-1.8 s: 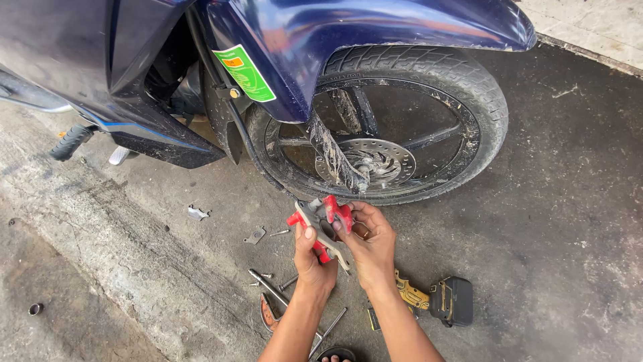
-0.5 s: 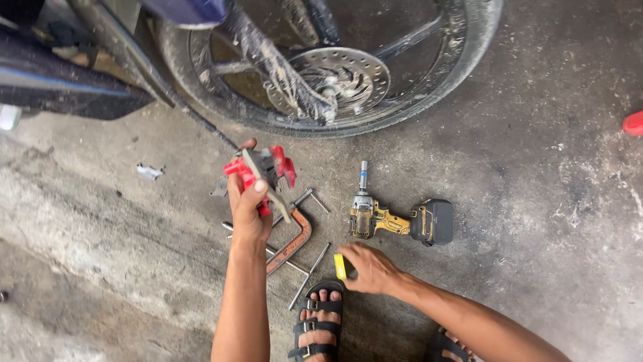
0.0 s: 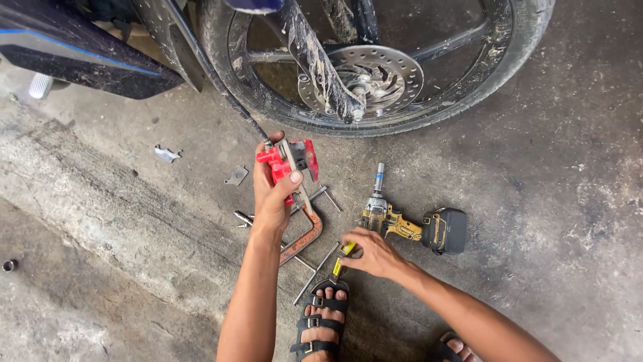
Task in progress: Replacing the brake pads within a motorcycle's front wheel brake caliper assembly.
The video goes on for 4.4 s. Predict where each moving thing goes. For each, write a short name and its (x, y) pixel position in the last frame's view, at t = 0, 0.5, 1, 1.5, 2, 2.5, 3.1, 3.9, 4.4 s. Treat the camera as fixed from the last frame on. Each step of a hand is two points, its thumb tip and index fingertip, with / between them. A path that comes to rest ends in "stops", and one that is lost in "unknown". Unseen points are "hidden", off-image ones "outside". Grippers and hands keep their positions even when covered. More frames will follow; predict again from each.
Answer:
red brake caliper with bracket: (289, 169) (291, 169) (292, 171) (293, 175) (294, 172) (276, 134) (264, 112) (258, 109) (258, 109)
black and yellow brake pad box: (343, 259) (342, 267) (317, 255) (330, 233) (305, 270) stops
clear plastic wrapper with red print: hidden hidden hidden hidden (332, 221) (323, 221) (328, 207) (320, 220) (320, 223)
left hand: (299, 178)/(279, 137) (301, 178)/(281, 139) (304, 182)/(283, 141) (305, 185)/(284, 143) (313, 189)/(285, 145) (295, 151)/(258, 112) (283, 125)/(240, 96) (317, 200)/(322, 204) (316, 204)/(317, 217)
right hand: (342, 263)/(346, 249) (350, 270)/(348, 266) (310, 258)/(325, 231) (327, 223)/(315, 246) (337, 237)/(331, 230) (321, 233)/(324, 231) (324, 236)/(321, 220) (318, 209)/(314, 203) (318, 217)/(321, 222)

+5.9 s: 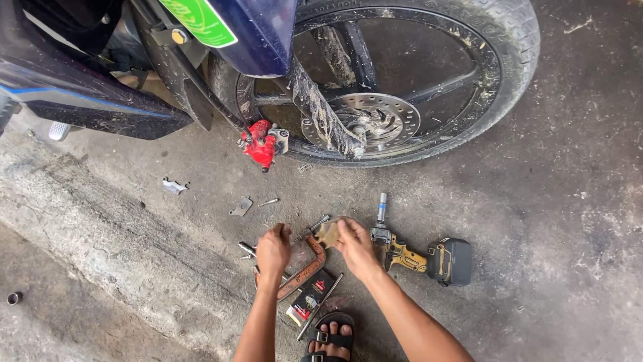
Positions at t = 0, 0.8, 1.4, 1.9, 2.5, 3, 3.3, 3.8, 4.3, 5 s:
red brake caliper with bracket: (263, 144) (263, 144) (263, 144) (261, 148) (297, 205) (298, 210) (301, 210) (298, 208) (293, 212) (298, 214)
long gold brake pad with forked end: (328, 234) (356, 275) (338, 248) (343, 245) (352, 241) (351, 243) (349, 241) (341, 249) (344, 234) (354, 231)
small metal spring clip: (304, 168) (313, 188) (329, 219) (332, 218) (321, 226) (323, 230) (321, 228) (319, 227) (311, 223) (316, 224)
left hand: (290, 228)/(291, 237) (314, 190)/(312, 188) (288, 188)/(246, 176) (281, 150)/(247, 140) (287, 215)/(276, 183) (288, 217)/(276, 187) (293, 217)/(278, 184) (289, 208)/(274, 183) (284, 208)/(268, 183) (291, 220)/(277, 194)
right hand: (340, 222)/(335, 218) (351, 247)/(341, 245) (327, 218)/(326, 221) (338, 224)/(336, 225) (326, 228)/(326, 230) (332, 224)/(334, 227) (334, 221)/(334, 221) (337, 220)/(327, 229) (315, 225)/(318, 220) (325, 223)/(344, 217)

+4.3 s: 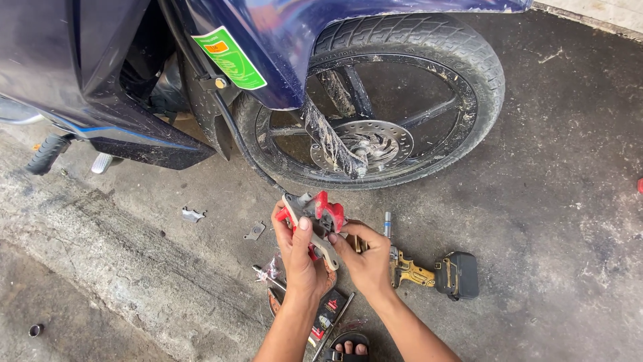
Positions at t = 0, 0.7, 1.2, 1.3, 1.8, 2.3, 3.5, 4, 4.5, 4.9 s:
red brake caliper with bracket: (312, 222) (316, 223) (316, 223) (316, 223) (318, 223) (321, 218) (313, 192) (318, 198) (313, 200) (302, 211)
long gold brake pad with forked end: (358, 243) (366, 240) (363, 228) (364, 228) (358, 230) (361, 226) (391, 218) (397, 203) (371, 167) (342, 146)
short gold brake pad: hidden hidden hidden hidden hidden hidden hidden (401, 226) (402, 210) (385, 181)
left hand: (306, 216)/(290, 198) (313, 226)/(298, 207) (311, 222)/(294, 204) (311, 222)/(295, 204) (319, 222)/(297, 203) (321, 224)/(305, 200) (294, 200)/(308, 190) (300, 203)/(315, 194) (277, 236)/(310, 203) (242, 241)/(288, 201)
right hand: (331, 236)/(333, 232) (339, 234)/(357, 228) (333, 225)/(345, 213) (333, 225)/(344, 212) (332, 224)/(341, 203) (341, 215)/(349, 198) (403, 204)/(400, 183) (404, 193)/(391, 191) (374, 182)/(363, 148) (347, 149)/(338, 131)

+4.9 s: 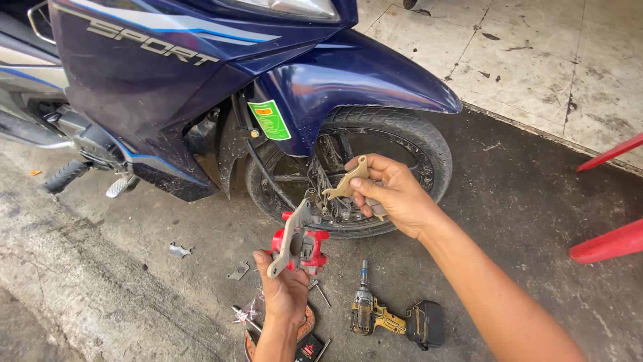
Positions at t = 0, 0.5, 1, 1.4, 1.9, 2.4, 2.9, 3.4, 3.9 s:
red brake caliper with bracket: (299, 243) (304, 244) (297, 248) (300, 237) (326, 218) (323, 212) (322, 215) (326, 219) (321, 225)
long gold brake pad with forked end: (348, 181) (344, 277) (321, 277) (322, 275) (321, 270) (319, 260) (318, 257) (315, 253) hidden
short gold brake pad: (377, 208) (374, 285) (350, 273) (379, 271) (376, 295) (367, 280) (354, 280) (320, 273) (328, 261)
left hand: (255, 255)/(294, 228) (261, 262)/(298, 238) (253, 269)/(297, 236) (258, 254)/(303, 223) (285, 235)/(314, 266) (282, 227)/(322, 239) (287, 228)/(315, 254) (291, 233)/(320, 260) (286, 239)/(320, 243)
right hand: (351, 183)/(345, 171) (346, 265)/(344, 268) (324, 273)/(336, 264) (372, 260)/(357, 236) (374, 291)/(365, 279) (374, 282)/(372, 279) (369, 290)/(367, 276) (339, 283)/(337, 269) (338, 272)/(337, 259)

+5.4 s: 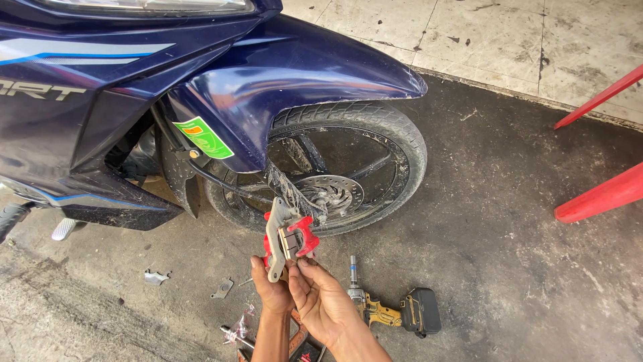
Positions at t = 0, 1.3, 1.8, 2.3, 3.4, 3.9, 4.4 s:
red brake caliper with bracket: (288, 239) (281, 245) (267, 258) (266, 264) (280, 264) (276, 261) (268, 260)
short gold brake pad: (288, 244) (287, 250) (271, 262) (267, 272) (296, 268) (287, 268) (279, 267)
left hand: (251, 260)/(292, 249) (253, 277)/(265, 229) (269, 288)/(254, 225) (267, 296)/(258, 234) (282, 295)/(272, 241) (273, 295)/(282, 260) (272, 293)/(278, 256)
right hand: (301, 265)/(300, 261) (291, 278)/(291, 242) (288, 297)/(281, 256) (273, 312)/(275, 248) (294, 306)/(288, 275) (282, 310)/(282, 280) (277, 305)/(273, 266)

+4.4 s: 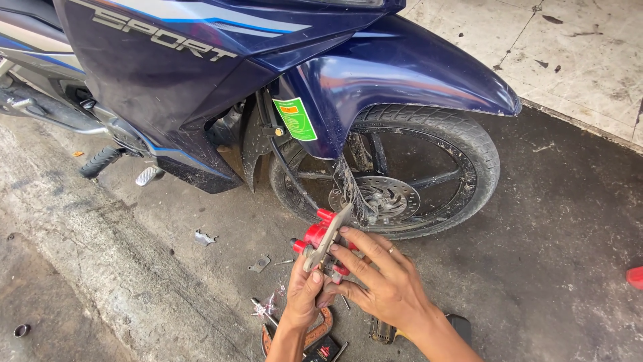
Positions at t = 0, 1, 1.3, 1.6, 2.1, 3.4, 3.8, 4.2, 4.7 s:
long gold brake pad with forked end: hidden hidden hidden hidden hidden (328, 298) (374, 258) (367, 236) (339, 236)
left hand: (319, 274)/(327, 242) (323, 273)/(329, 239) (315, 273)/(326, 238) (317, 266)/(318, 230) (317, 273)/(318, 239) (305, 263)/(314, 242) (309, 266)/(311, 238) (312, 269)/(311, 231) (311, 264)/(311, 229)
right hand: (330, 284)/(334, 247) (333, 284)/(340, 258) (331, 283)/(339, 258) (331, 280)/(339, 259) (331, 283)/(339, 260) (327, 310)/(330, 290) (381, 261)/(374, 237) (366, 221)/(358, 223) (339, 242)/(336, 223)

